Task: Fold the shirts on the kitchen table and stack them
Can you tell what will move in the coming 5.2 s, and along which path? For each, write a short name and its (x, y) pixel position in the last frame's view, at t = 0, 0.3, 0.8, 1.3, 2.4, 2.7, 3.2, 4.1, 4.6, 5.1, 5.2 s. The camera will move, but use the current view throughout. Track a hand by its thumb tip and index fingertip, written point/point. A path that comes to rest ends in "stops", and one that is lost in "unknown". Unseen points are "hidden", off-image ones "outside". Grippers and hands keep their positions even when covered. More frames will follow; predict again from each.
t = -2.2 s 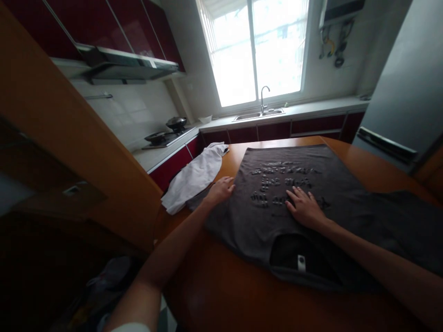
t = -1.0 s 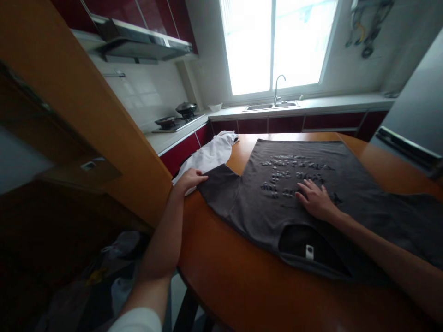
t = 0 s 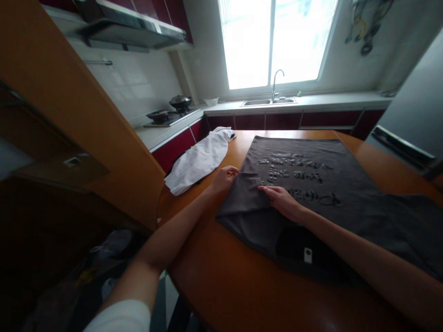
left hand: (235, 174)/(240, 174) (247, 180)/(253, 176) (254, 194)/(257, 184) (238, 172)/(240, 171) (241, 173)/(242, 174) (238, 171)/(242, 168) (254, 185)/(256, 174) (257, 183)/(259, 173) (252, 184)/(252, 173) (253, 203)/(255, 188) (253, 208)/(256, 190)
right hand: (263, 189)/(256, 188) (264, 197)/(258, 179) (269, 195)/(264, 183) (269, 196)/(262, 186) (269, 197)/(263, 185) (269, 197)/(265, 185) (255, 206)/(256, 191) stops

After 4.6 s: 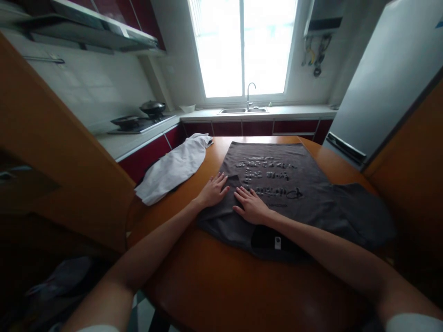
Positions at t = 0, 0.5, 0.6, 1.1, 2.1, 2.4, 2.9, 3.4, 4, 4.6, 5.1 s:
left hand: (229, 188)/(229, 178) (230, 205)/(232, 191) (230, 210)/(233, 192) (220, 222)/(225, 199) (207, 240)/(222, 226) (228, 184)/(233, 178) (233, 187)/(235, 178) (233, 187)/(236, 177) (234, 186)/(237, 177) (233, 186)/(238, 177) (235, 189)/(240, 181)

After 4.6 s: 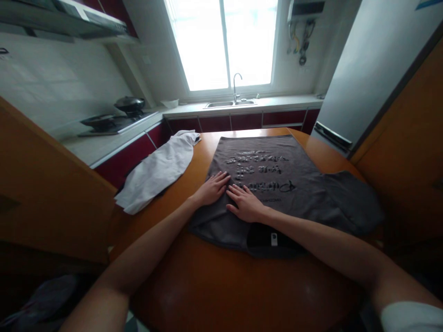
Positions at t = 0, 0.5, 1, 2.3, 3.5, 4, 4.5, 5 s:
left hand: (225, 185)/(230, 175) (228, 188)/(233, 178) (227, 187)/(232, 177) (227, 184)/(230, 175) (230, 185)/(233, 175) (281, 202)/(289, 199) (291, 200)/(291, 201) (294, 169)/(291, 171)
right hand: (227, 207)/(226, 192) (227, 207)/(226, 191) (227, 199)/(226, 185) (375, 196)/(375, 194) (330, 161)/(324, 160) (314, 166)/(311, 169) stops

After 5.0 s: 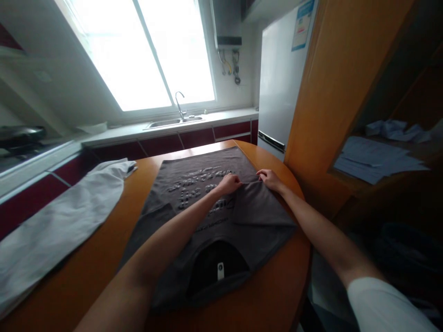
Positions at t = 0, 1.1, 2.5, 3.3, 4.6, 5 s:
left hand: (241, 182)/(239, 185) (172, 223)/(172, 209) (172, 222)/(173, 207) (161, 238)/(162, 221) (183, 252)/(193, 229) (188, 262)/(196, 232)
right hand: (260, 175)/(256, 176) (243, 183)/(244, 183) (256, 196)/(255, 183) (248, 194)/(253, 182) (225, 216)/(231, 199) (225, 216)/(231, 199)

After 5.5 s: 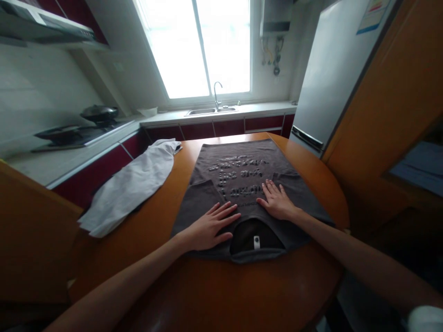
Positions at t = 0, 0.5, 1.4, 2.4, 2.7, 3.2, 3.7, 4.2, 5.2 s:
dark gray T-shirt with lettering: (243, 185) (243, 185) (243, 185) (243, 185) (243, 185) (244, 189) (241, 203) (240, 186) (239, 179)
left hand: (231, 235)/(242, 214) (231, 236)/(241, 216) (231, 238)/(242, 217) (194, 248)/(221, 242) (173, 244)/(200, 234) (168, 247)/(184, 243) unknown
right hand: (257, 199)/(263, 186) (279, 177)/(288, 169) (270, 186)/(273, 174) (307, 234)/(284, 227) (325, 226)/(308, 217) (332, 229)/(318, 224) (339, 231)/(330, 230) (294, 178)/(297, 180) (286, 168)/(288, 170)

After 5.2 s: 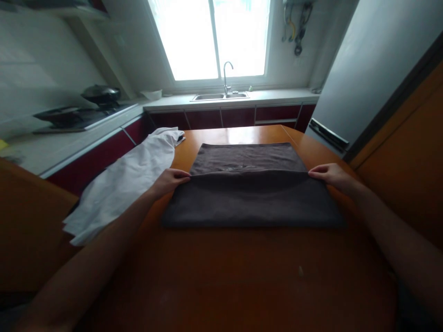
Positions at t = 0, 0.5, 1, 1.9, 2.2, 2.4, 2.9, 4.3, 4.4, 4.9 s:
left hand: (192, 180)/(192, 177) (218, 176)/(221, 171) (232, 170)/(231, 172) (251, 189)/(251, 176) (251, 189)/(250, 175) (251, 188)/(251, 175) (258, 195)/(262, 181) (264, 199)/(264, 186) (255, 194)/(255, 182) (210, 186)/(209, 176)
right hand: (307, 174)/(309, 176) (292, 170)/(292, 170) (262, 168)/(267, 173) (254, 183)/(258, 172) (259, 181)/(263, 170) (280, 181)/(285, 171) (263, 197)/(263, 182) (283, 187)/(288, 176) (280, 190)/(284, 180) (281, 189)/(285, 180)

